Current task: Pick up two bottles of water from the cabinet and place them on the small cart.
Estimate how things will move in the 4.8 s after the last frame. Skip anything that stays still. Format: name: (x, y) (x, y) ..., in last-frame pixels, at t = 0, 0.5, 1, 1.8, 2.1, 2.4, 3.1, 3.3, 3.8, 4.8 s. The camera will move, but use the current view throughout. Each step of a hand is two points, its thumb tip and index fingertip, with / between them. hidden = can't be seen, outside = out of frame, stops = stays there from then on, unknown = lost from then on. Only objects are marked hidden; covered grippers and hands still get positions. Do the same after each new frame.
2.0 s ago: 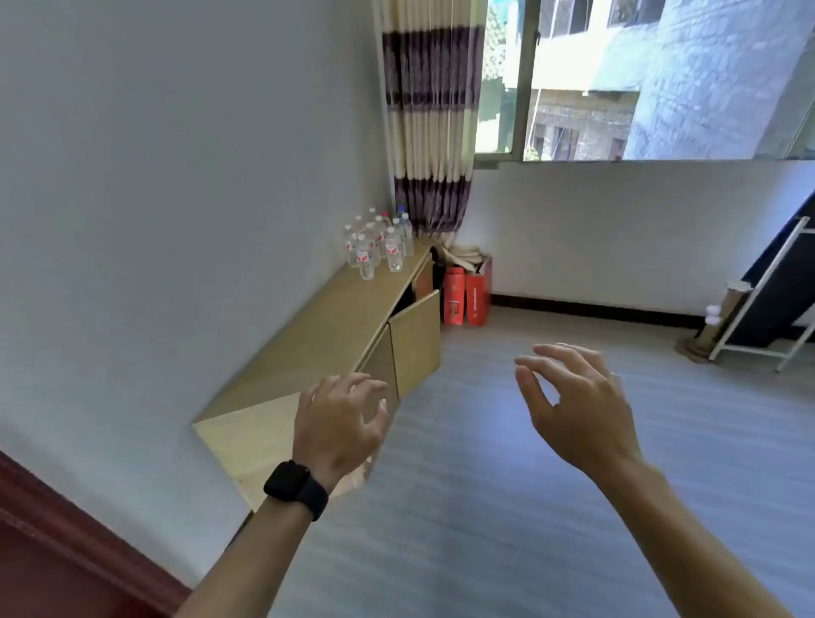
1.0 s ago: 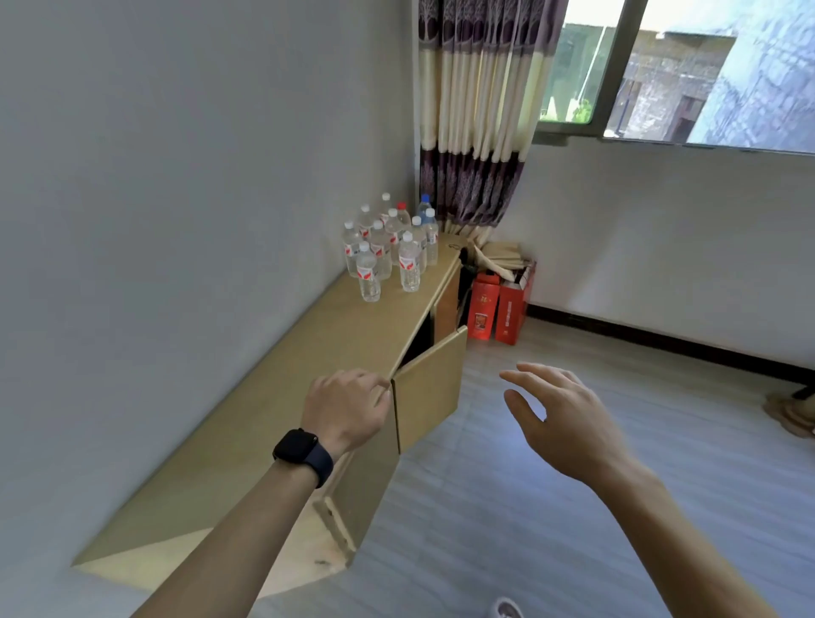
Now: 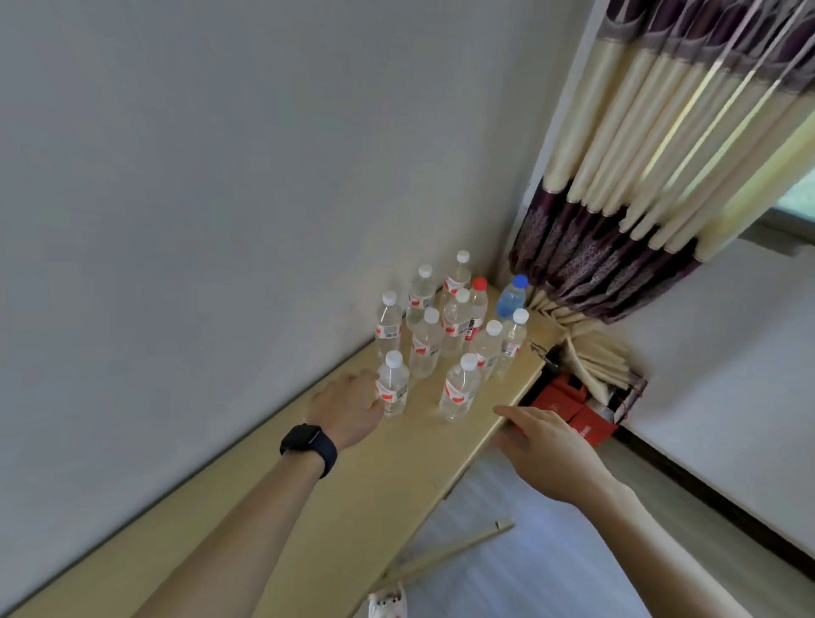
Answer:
clear water bottle with white cap: (392, 386) (399, 379) (394, 416) (408, 417) (523, 428) (785, 569) hidden hidden hidden hidden
clear water bottle with white cap: (460, 389) (456, 385) (454, 409) (461, 431) (575, 481) outside hidden hidden hidden hidden
left hand: (380, 399)/(378, 377) (403, 363)/(398, 347) (406, 383)/(384, 379) (435, 404)/(419, 385) (573, 425)/(555, 405) outside unknown
right hand: (497, 428)/(493, 403) (464, 375)/(455, 348) (468, 393)/(462, 386) (461, 412)/(468, 398) (597, 454)/(601, 455) outside unknown

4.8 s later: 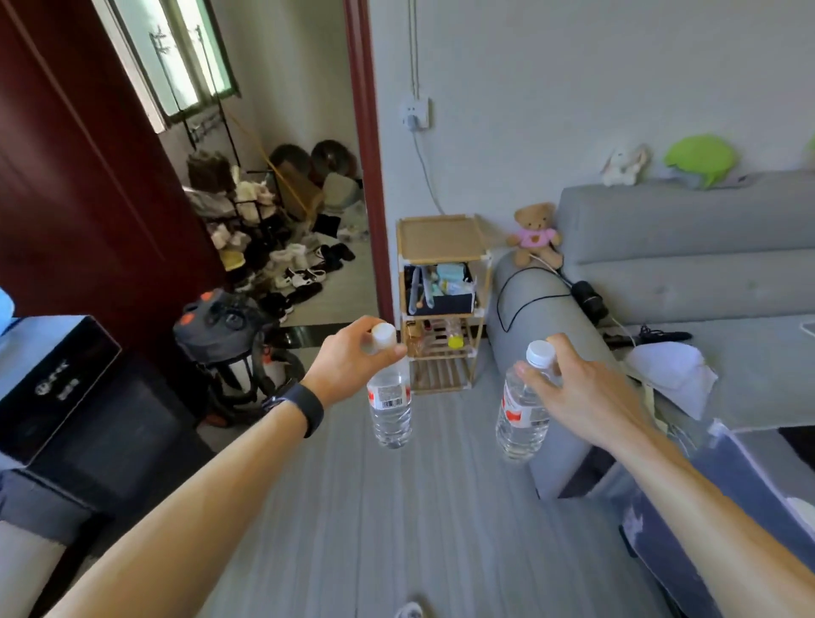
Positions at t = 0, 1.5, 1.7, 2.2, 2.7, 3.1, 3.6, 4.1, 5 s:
clear water bottle with white cap: (390, 390) (439, 207) (441, 202) (448, 194) (451, 205) (450, 196) stops
clear water bottle with white cap: (526, 405) (480, 215) (476, 215) (468, 205) (469, 210) (467, 206) (466, 203) stops
left hand: (407, 347)/(394, 334) (447, 182)/(436, 182) (449, 177)/(439, 178) (454, 172)/(445, 175) (462, 192)/(449, 186) (463, 183)/(448, 182) (459, 187)/(447, 180) (459, 188)/(444, 181) (460, 183)/(448, 174)
right hand: (519, 362)/(546, 359) (474, 187)/(482, 188) (472, 189)/(478, 190) (465, 181)/(465, 183) (465, 193)/(468, 188) (463, 189)/(467, 187) (464, 186)/(470, 184) (464, 183)/(469, 176) (464, 184)/(470, 177)

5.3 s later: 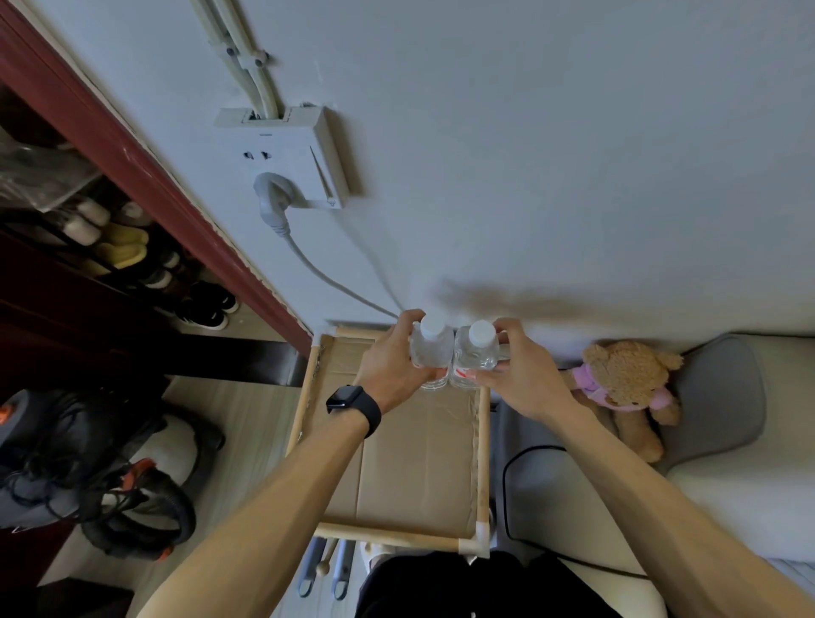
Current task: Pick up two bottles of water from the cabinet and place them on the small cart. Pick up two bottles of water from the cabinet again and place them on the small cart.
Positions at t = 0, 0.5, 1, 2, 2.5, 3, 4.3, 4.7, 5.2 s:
left hand: (447, 367)/(421, 311) (449, 372)/(422, 312) (448, 376)/(426, 312) (318, 463)/(318, 419) outside unknown
right hand: (462, 374)/(488, 332) (452, 379)/(478, 322) (452, 380)/(477, 327) (419, 487)/(406, 462) outside unknown

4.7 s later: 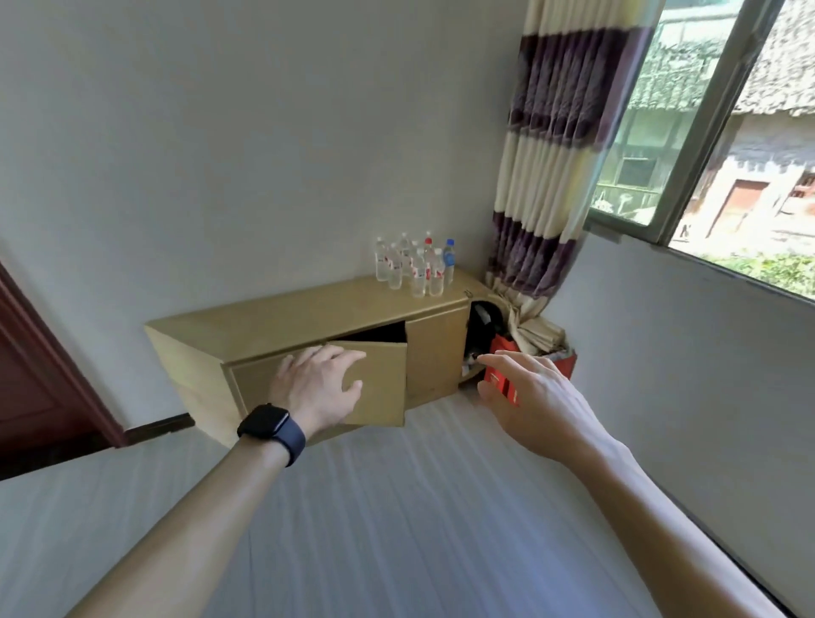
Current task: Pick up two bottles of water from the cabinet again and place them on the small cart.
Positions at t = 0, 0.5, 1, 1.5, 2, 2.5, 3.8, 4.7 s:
clear water bottle with white cap: (419, 275) (419, 275) (419, 275) (419, 275) (419, 275) (417, 274) (547, 377) outside
clear water bottle with white cap: (437, 274) (437, 274) (437, 274) (437, 274) (437, 274) (435, 274) (556, 388) outside
left hand: (360, 378)/(362, 351) (388, 287)/(392, 277) (403, 258)/(404, 252) (415, 249)/(412, 241) (420, 252)/(427, 247) (426, 251)/(421, 244) (558, 347)/(561, 347) outside
right hand: (485, 381)/(481, 353) (464, 278)/(465, 267) (462, 239)/(460, 236) (451, 246)/(450, 244) (436, 249)/(438, 240) (429, 253)/(431, 252) (558, 348)/(570, 358) outside

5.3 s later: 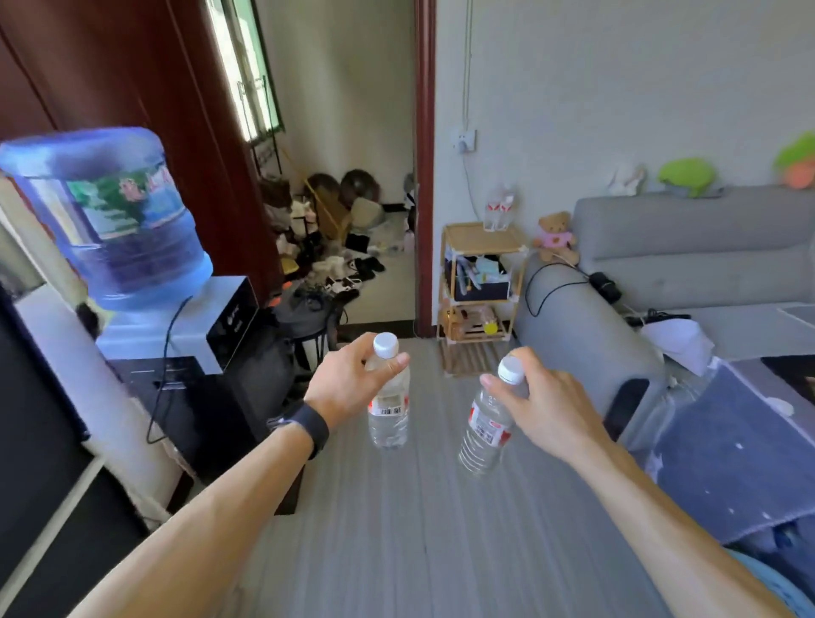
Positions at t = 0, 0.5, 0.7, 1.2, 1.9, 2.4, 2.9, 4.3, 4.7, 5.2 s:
clear water bottle with white cap: (388, 394) (442, 292) (454, 266) (459, 243) (462, 222) stops
clear water bottle with white cap: (492, 418) (508, 296) (516, 264) (514, 241) (491, 215) (481, 211) stops
left hand: (406, 353)/(384, 363) (457, 251)/(448, 255) (467, 228)/(460, 231) (473, 209)/(466, 213) (471, 193)/(464, 197) (475, 188)/(466, 194) (470, 204)/(469, 197) stops
right hand: (485, 377)/(510, 369) (507, 254)/(522, 257) (513, 227)/(528, 229) (513, 212)/(522, 214) (490, 191)/(496, 192) (477, 188)/(485, 190) (482, 194)/(480, 193) (480, 184)/(483, 186) stops

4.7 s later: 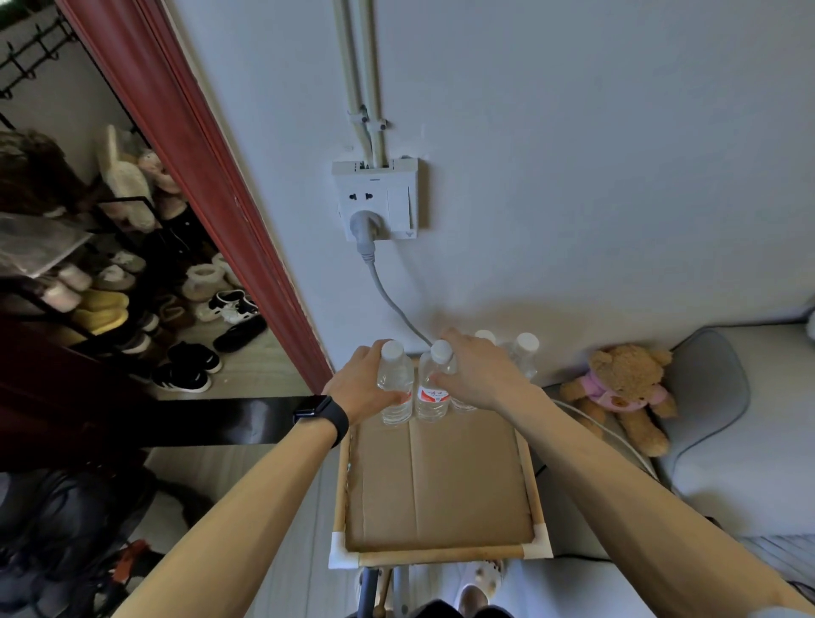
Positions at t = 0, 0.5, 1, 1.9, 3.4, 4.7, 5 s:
clear water bottle with white cap: (395, 384) (394, 385) (385, 389) (393, 386) (486, 409) stops
clear water bottle with white cap: (434, 382) (433, 383) (421, 391) (435, 388) (532, 406) (529, 409) (525, 411)
left hand: (409, 393)/(395, 343) (407, 394)/(395, 358) (399, 397)/(384, 363) (411, 398)/(396, 357) (508, 432)/(468, 375) (489, 426)/(467, 395) (476, 442)/(454, 396)
right hand: (432, 369)/(446, 349) (430, 360)/(441, 349) (417, 374)/(429, 358) (432, 374)/(444, 355) (519, 415)/(533, 377) (517, 427)/(537, 384) (519, 442)/(551, 394)

